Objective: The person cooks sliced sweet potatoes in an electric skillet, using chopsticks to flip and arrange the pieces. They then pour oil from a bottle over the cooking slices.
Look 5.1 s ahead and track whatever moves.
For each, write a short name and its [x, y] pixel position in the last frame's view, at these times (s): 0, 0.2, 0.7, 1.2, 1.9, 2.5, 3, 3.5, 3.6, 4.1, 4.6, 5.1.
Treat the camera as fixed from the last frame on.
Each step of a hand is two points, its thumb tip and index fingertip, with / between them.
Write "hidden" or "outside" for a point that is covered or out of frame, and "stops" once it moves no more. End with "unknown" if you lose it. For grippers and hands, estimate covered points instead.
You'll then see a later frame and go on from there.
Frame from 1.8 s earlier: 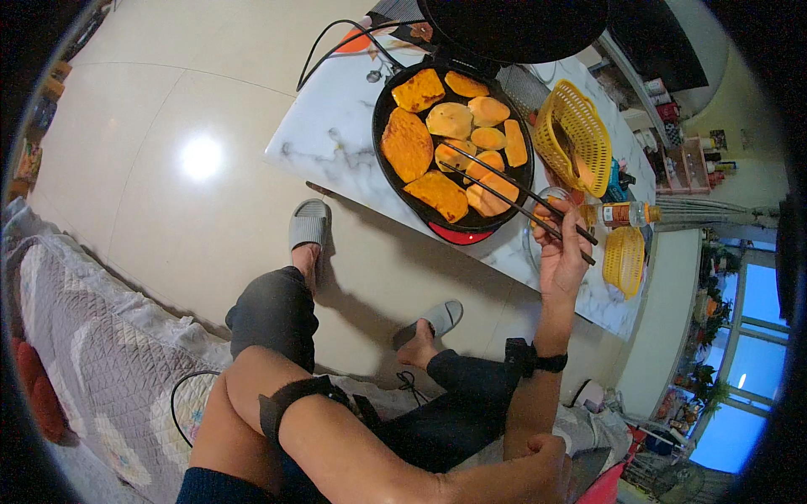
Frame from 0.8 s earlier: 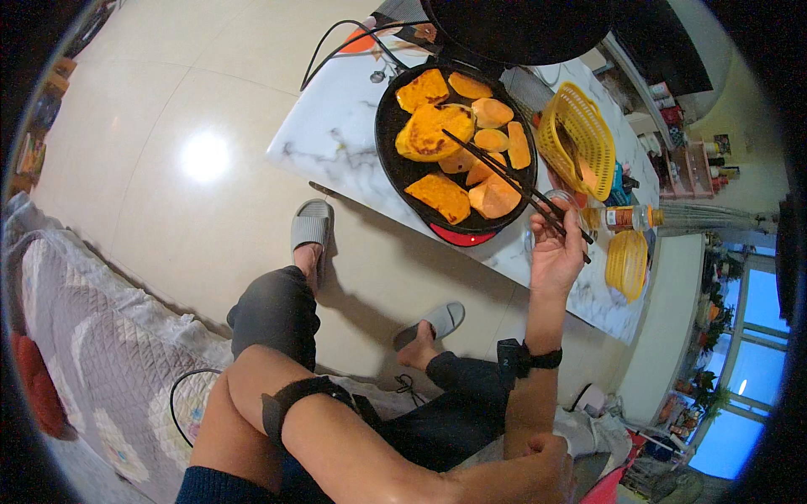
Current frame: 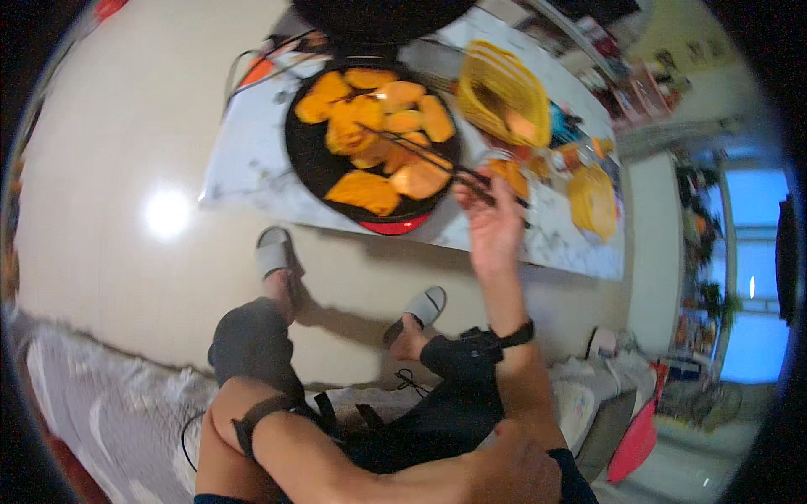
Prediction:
dark chopsticks: [441, 164] [516, 185] [553, 219] [579, 233] [463, 212] [446, 199] [432, 185] [434, 185] [429, 185] [462, 204] [587, 241] [577, 242]
large browned oval sweet potato slice: [354, 123] [444, 118] [517, 169] [499, 180] stops
long browned sweet potato slice: [363, 192] [363, 192] [363, 192] [363, 192] [343, 185] [330, 157] [331, 145] [339, 149] [339, 149] [362, 160] [550, 178] [525, 189]
left hand: [514, 501]/[535, 470] [515, 496]/[545, 469] [522, 480]/[537, 457] [533, 473]/[540, 454] [525, 479]/[535, 450] [519, 493]/[523, 462] [526, 487]/[526, 458] [521, 492]/[523, 461] [519, 490]/[523, 461] [520, 486]/[533, 457] [514, 460]/[536, 432] [508, 461]/[526, 434]
right hand: [504, 181]/[480, 172] [554, 215]/[539, 200] [583, 249]/[572, 239] [615, 258]/[606, 250] [521, 212]/[497, 202] [503, 199]/[473, 186] [480, 199]/[463, 185] [490, 191]/[468, 184] [484, 191]/[462, 184] [522, 219]/[501, 209] [610, 262]/[600, 250] [601, 258]/[593, 250]

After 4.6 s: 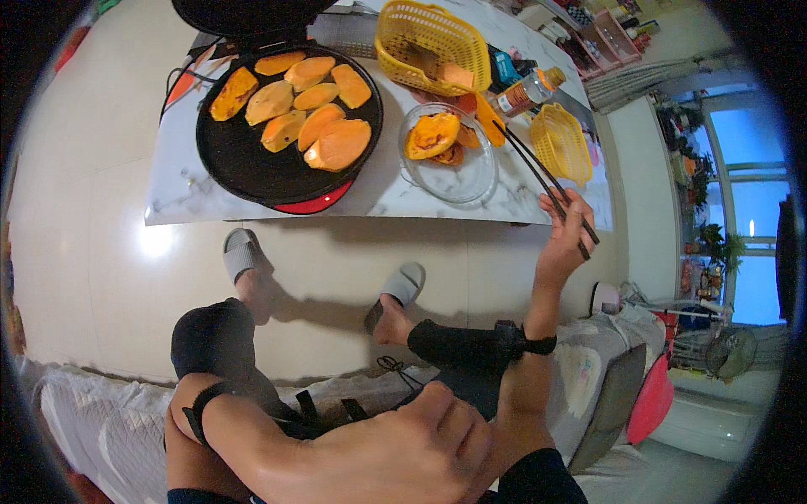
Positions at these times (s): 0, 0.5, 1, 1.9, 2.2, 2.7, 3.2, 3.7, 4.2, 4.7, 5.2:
dark chopsticks: [549, 183] [536, 186] [307, 136] [313, 99] [334, 108] [341, 120] [554, 204] [492, 190] [374, 88] [317, 68] [332, 97]
long browned sweet potato slice: [489, 120] [466, 139] [466, 139] hidden hidden hidden hidden hidden hidden hidden hidden
browned rectangular sweet potato slice: [233, 94] [233, 94] [233, 94] [251, 72] [262, 84] [265, 96] [507, 134] [463, 141] hidden hidden hidden
small browned sweet potato slice: [279, 62] [279, 62] [279, 62] [279, 62] [279, 62] [279, 62] [279, 62] [279, 62] [279, 62] [266, 56] [245, 86]
left hand: [454, 460]/[478, 426] [448, 461]/[468, 428] [438, 499]/[443, 460] outside/[433, 494] outside/[446, 491] outside/[441, 467] outside outside outside outside outside
right hand: [580, 204]/[567, 192] [567, 200]/[557, 193] [344, 135]/[332, 118] [356, 99]/[344, 93] [392, 110]/[368, 106] [403, 122]/[379, 115] [584, 235]/[573, 215] [504, 211]/[504, 196] [406, 84]/[395, 78] [336, 57]/[333, 56] [382, 89]/[360, 89]

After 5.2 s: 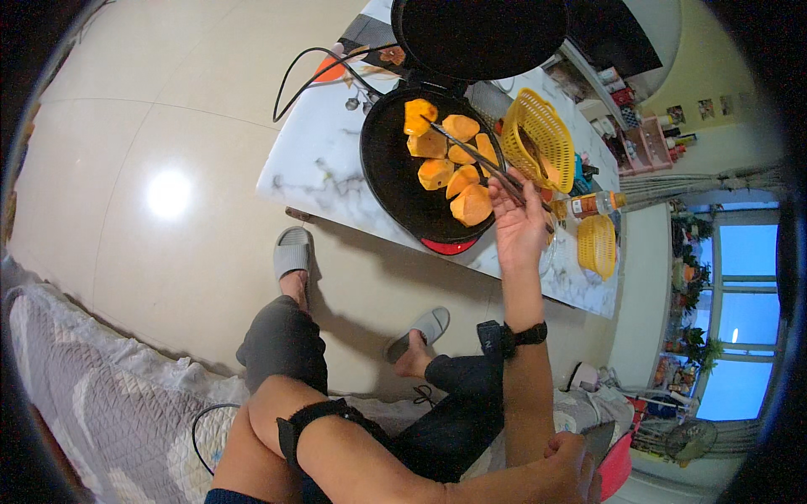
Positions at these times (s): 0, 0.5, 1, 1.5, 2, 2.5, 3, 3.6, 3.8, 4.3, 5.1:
dark chopsticks: [489, 168] [479, 185] [510, 204] [522, 229] [506, 220] [508, 227] [504, 170] [495, 181] [464, 177] [509, 187] [536, 208]
small browned sweet potato slice: [420, 117] [382, 142] stops
pale rounded sweet potato slice: [427, 144] [427, 144] [427, 144] [427, 144] [427, 144] [427, 144] [427, 144] [416, 121] [408, 110] stops
tapered orange sweet potato slice: [460, 127] [460, 127] [460, 127] [460, 127] [460, 127] [460, 127] [447, 114] stops
small oval sweet potato slice: [462, 154] [462, 154] [462, 154] [462, 154] [462, 154] [462, 154] [450, 138] [451, 139] [451, 139] [449, 138] [472, 135]
dark-spotted sweet potato slice: [435, 174] [435, 174] [435, 174] [435, 174] [428, 151] [403, 181] stops
left hand: [542, 498]/[550, 473] [541, 502]/[551, 478] outside/[560, 485] [558, 499]/[565, 475] [545, 503]/[551, 483] [565, 492]/[569, 477] [560, 492]/[570, 473] [561, 495]/[572, 473] [561, 495]/[572, 472] [561, 498]/[571, 475] [566, 492]/[574, 465]
right hand: [533, 183]/[511, 172] [523, 200]/[509, 190] [544, 219]/[532, 208] [555, 238]/[540, 229] [526, 217]/[510, 209] [533, 231]/[516, 221] [528, 170]/[517, 167] [515, 176]/[501, 177] [490, 174]/[476, 175] [533, 194]/[519, 186] [545, 207]/[537, 201]

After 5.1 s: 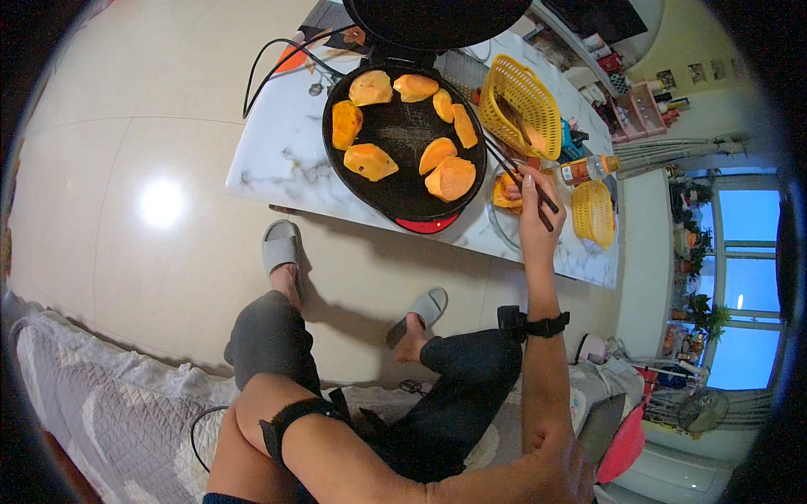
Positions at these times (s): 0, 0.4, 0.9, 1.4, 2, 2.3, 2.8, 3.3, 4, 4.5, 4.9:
dark chopsticks: [520, 176] [542, 205] [529, 224] [510, 180] [467, 257] [488, 244] [478, 206] [478, 214] [503, 199] [573, 212] [572, 247]
half-moon sweet potato slice: [436, 152] [436, 152] [436, 152] [439, 156] [461, 180] stops
large thick orange sweet potato slice: [450, 178] [450, 178] [417, 191] [407, 189] [407, 188] [415, 184] [423, 157] [418, 141] [404, 129] stops
left hand: [560, 493]/[570, 462] [548, 496]/[558, 464] [552, 492]/[559, 460] [554, 489]/[556, 462] [558, 491]/[562, 461] [559, 494]/[563, 461] [557, 489]/[561, 455] [550, 487]/[554, 455] [541, 495]/[547, 466] [540, 484]/[571, 458] outside/[570, 494]
right hand: [529, 174]/[520, 169] [561, 211]/[549, 201] [549, 220]/[533, 213] [543, 178]/[524, 172] [499, 278]/[485, 256] [513, 264]/[499, 239] [504, 229]/[494, 206] [501, 231]/[491, 209] [516, 208]/[504, 194] [574, 238]/[574, 236] [562, 264]/[566, 261]

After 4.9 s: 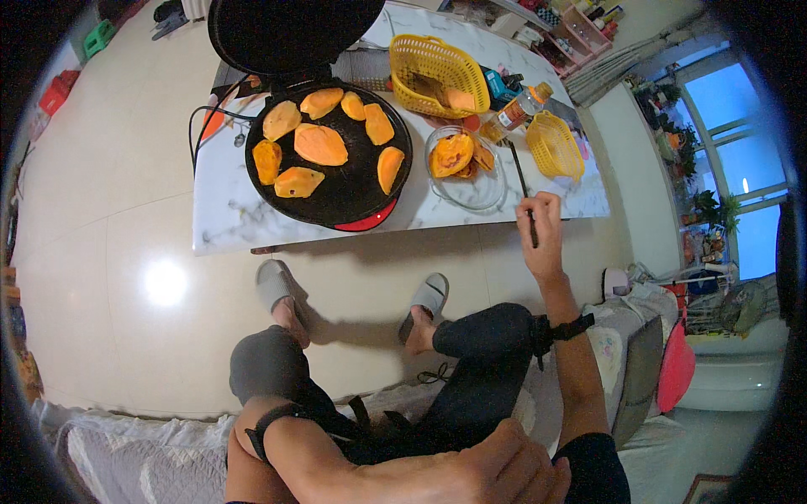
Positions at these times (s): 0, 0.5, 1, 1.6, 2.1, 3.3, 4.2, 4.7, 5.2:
dark chopsticks: [523, 189] [478, 188] [477, 173] stops
small pale raw sweet potato slice: hidden hidden hidden hidden hidden [438, 94] [353, 133] [386, 125] [352, 125]
oblong raw sweet potato slice: hidden hidden hidden hidden hidden hidden [359, 188] [271, 177] [219, 171]
large raw sweet potato slice: hidden hidden hidden hidden hidden hidden [387, 199] [302, 192] [268, 173]
left hand: [513, 498]/[555, 461] [526, 475]/[555, 435] outside/[533, 473] [465, 426]/[507, 378] [474, 348]/[500, 298] [465, 340]/[498, 284] [349, 137]/[355, 128] [257, 146]/[270, 143] [213, 155]/[221, 142]
right hand: [521, 210]/[525, 205] [484, 203]/[476, 183] [404, 156]/[406, 150] [472, 98]/[481, 98] [440, 99]/[451, 99] [442, 100]/[438, 86] [372, 162]/[380, 132] [394, 129]/[397, 124] [360, 126]/[372, 115]

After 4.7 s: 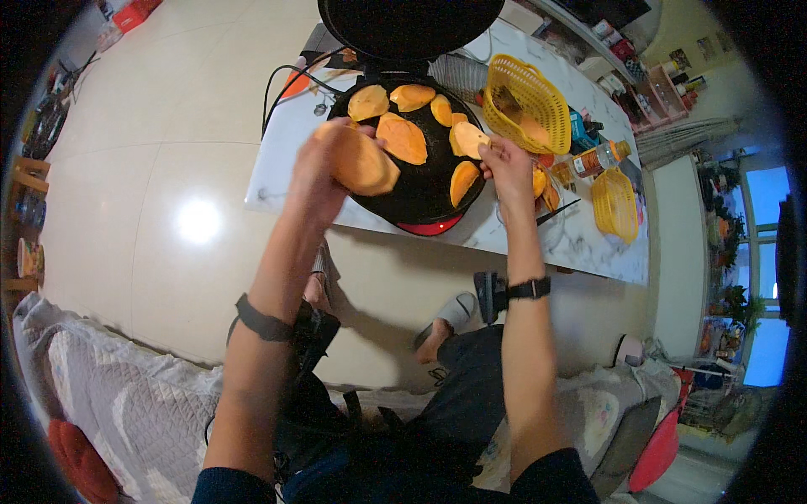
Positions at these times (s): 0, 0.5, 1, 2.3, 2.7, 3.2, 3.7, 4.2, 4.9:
small pale raw sweet potato slice: [470, 139] [434, 128] [428, 124] stops
oblong raw sweet potato slice: [357, 159] [318, 136] [317, 137] [432, 195] [425, 196] [428, 198] [420, 197] stops
large raw sweet potato slice: [376, 180] [348, 151] [346, 153] [515, 174] [507, 176] [481, 190] [429, 149] [416, 122] [400, 112]
left hand: [344, 122]/[356, 122] [297, 117]/[306, 106] [297, 118]/[306, 106] [405, 190]/[413, 170] [417, 213]/[425, 204] [418, 210]/[428, 191] [422, 177]/[418, 161] [411, 151]/[406, 134] [399, 140]/[391, 124]
right hand: [477, 145]/[480, 141] [442, 131]/[456, 123] [448, 128]/[446, 121] [525, 181]/[531, 164] [522, 178]/[524, 165] [505, 176]/[497, 168] [498, 180]/[490, 166] [558, 226]/[549, 217] [525, 132]/[535, 115]

